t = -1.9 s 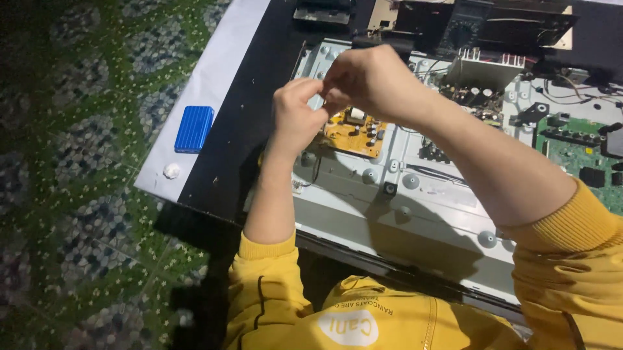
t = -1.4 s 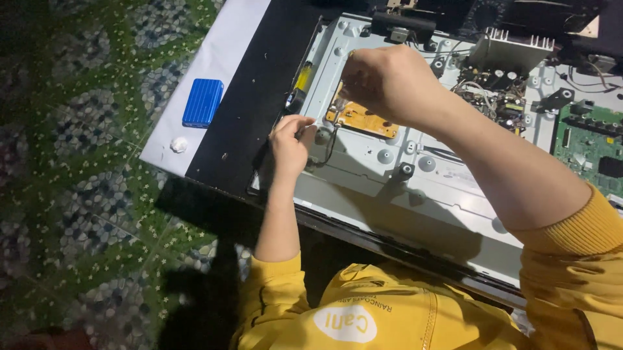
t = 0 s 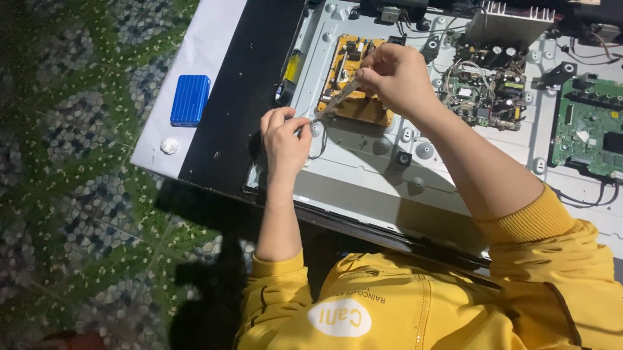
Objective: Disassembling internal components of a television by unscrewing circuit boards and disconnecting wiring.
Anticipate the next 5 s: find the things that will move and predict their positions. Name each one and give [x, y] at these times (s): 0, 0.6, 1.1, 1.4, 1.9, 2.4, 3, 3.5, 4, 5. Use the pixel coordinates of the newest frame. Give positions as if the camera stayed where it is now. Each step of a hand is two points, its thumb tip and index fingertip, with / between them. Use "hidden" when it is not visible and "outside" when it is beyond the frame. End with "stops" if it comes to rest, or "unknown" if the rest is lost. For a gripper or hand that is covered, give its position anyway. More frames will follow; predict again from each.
clear tester screwdriver with brass cap: [340, 97] [340, 97] [341, 97] [342, 94] [350, 77] [350, 78] [350, 77] [346, 77] [349, 72] [331, 86]
left hand: [304, 124]/[309, 121] [304, 125]/[309, 122] [304, 125]/[309, 122] [304, 125]/[308, 121] [309, 116]/[310, 111] [309, 103]/[314, 95] [314, 104]/[318, 103] [316, 109]/[319, 109] [320, 109]/[322, 106] [318, 115]/[315, 113]
right hand: [357, 72]/[364, 76] [355, 73]/[362, 76] [355, 72]/[362, 77] [357, 70]/[365, 75] [366, 50]/[373, 53] [362, 53]/[371, 57] [362, 51]/[372, 54] [356, 51]/[365, 55] [363, 44]/[374, 47] [330, 85]/[334, 73]

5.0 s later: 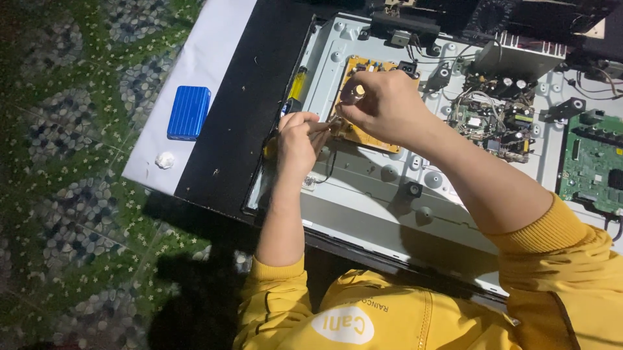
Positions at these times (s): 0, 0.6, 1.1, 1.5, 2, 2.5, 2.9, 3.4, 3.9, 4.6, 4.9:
clear tester screwdriver with brass cap: [343, 110] [341, 110] [338, 109] [338, 104] [334, 103] [339, 102] [340, 101] [333, 100] [334, 98] [338, 101] [333, 102]
left hand: [322, 132]/[319, 130] [326, 132]/[323, 131] [329, 132]/[326, 130] [311, 140]/[319, 121] [329, 124]/[331, 123] [327, 129]/[334, 126] [325, 134]/[332, 127] [328, 135]/[333, 129] [327, 136]/[332, 129] [337, 125]/[335, 122] [331, 128]/[328, 128]
right hand: [343, 110]/[347, 97] [343, 110]/[345, 98] [338, 113]/[340, 101] [338, 111]/[342, 104] [323, 109]/[335, 99] [335, 108]/[340, 102] [335, 109]/[339, 97] [328, 110]/[334, 96] [327, 104]/[332, 90] [327, 113]/[318, 78] [328, 108]/[328, 95]

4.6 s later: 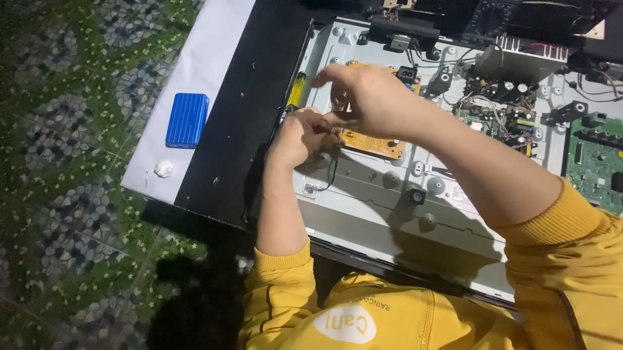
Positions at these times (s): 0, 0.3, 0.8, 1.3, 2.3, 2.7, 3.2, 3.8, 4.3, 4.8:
left hand: [337, 134]/[335, 131] [330, 137]/[327, 136] [340, 126]/[332, 118] [345, 128]/[336, 110] [341, 125]/[337, 113] [345, 128]/[337, 122] [342, 129]/[338, 122] [339, 131]/[340, 122] [344, 133]/[333, 102] [318, 111]/[333, 106]
right hand: [327, 124]/[317, 89] [329, 119]/[328, 106] [313, 107]/[350, 102] [315, 107]/[353, 104] [333, 116]/[341, 110] [333, 110]/[344, 104] [322, 115]/[352, 101] [342, 101]/[342, 96] [316, 104]/[356, 101] [336, 109]/[334, 98]

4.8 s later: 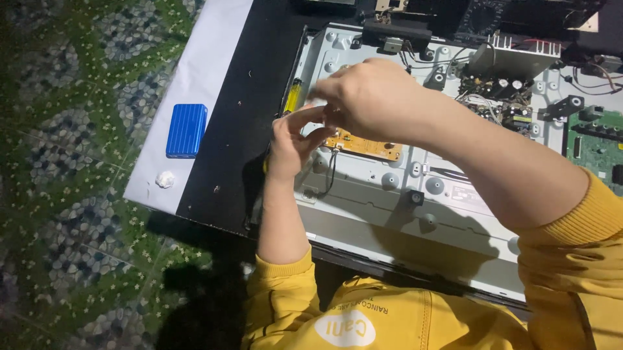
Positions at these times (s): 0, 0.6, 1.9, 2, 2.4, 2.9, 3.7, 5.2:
clear tester screwdriver with brass cap: hidden [332, 118] hidden hidden hidden [440, 110] [416, 166] [441, 140]
left hand: [312, 117]/[328, 111] [333, 124]/[331, 111] [334, 123]/[328, 103] [340, 121]/[332, 109] [349, 122]/[343, 120] [458, 139]/[446, 124] [385, 103]/[390, 98] [399, 135]/[400, 133]
right hand: [331, 115]/[328, 103] [326, 117]/[325, 113] [318, 106]/[343, 109] [320, 115]/[341, 108] [338, 115]/[342, 111] [434, 124]/[443, 108] [420, 163]/[428, 154] [454, 129]/[460, 127]

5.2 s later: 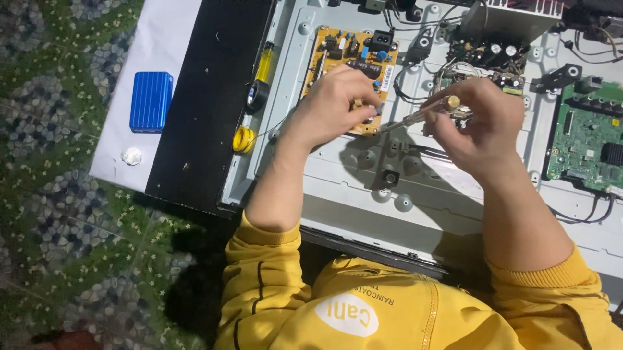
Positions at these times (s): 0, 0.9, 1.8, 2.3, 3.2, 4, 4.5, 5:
left hand: [376, 109]/[377, 106] [369, 128]/[371, 123] [366, 129]/[371, 127] [370, 132]/[370, 133] [368, 129]/[368, 133] [377, 128]/[369, 139] [370, 127]/[367, 134] [371, 130]/[367, 132]
right hand: [433, 103]/[440, 102] [418, 111]/[426, 103] [417, 111]/[427, 101] [417, 113]/[427, 106] [421, 109]/[430, 103] [428, 104]/[437, 98] [427, 105]/[438, 99] [422, 110]/[435, 106]

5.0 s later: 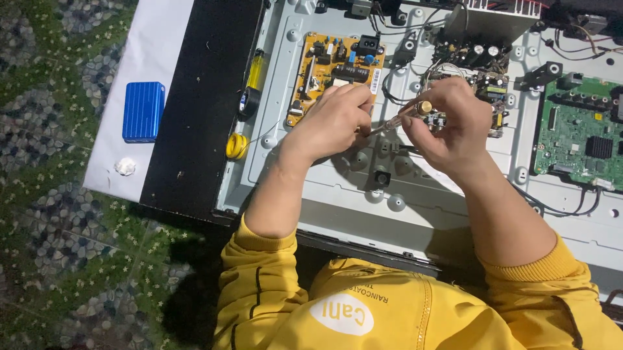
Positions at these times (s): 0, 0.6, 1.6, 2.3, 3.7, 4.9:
right hand: [410, 112]/[422, 107] [392, 120]/[396, 112] [389, 123]/[383, 113] [385, 125]/[381, 115] [393, 122]/[394, 108] [391, 130]/[389, 121]

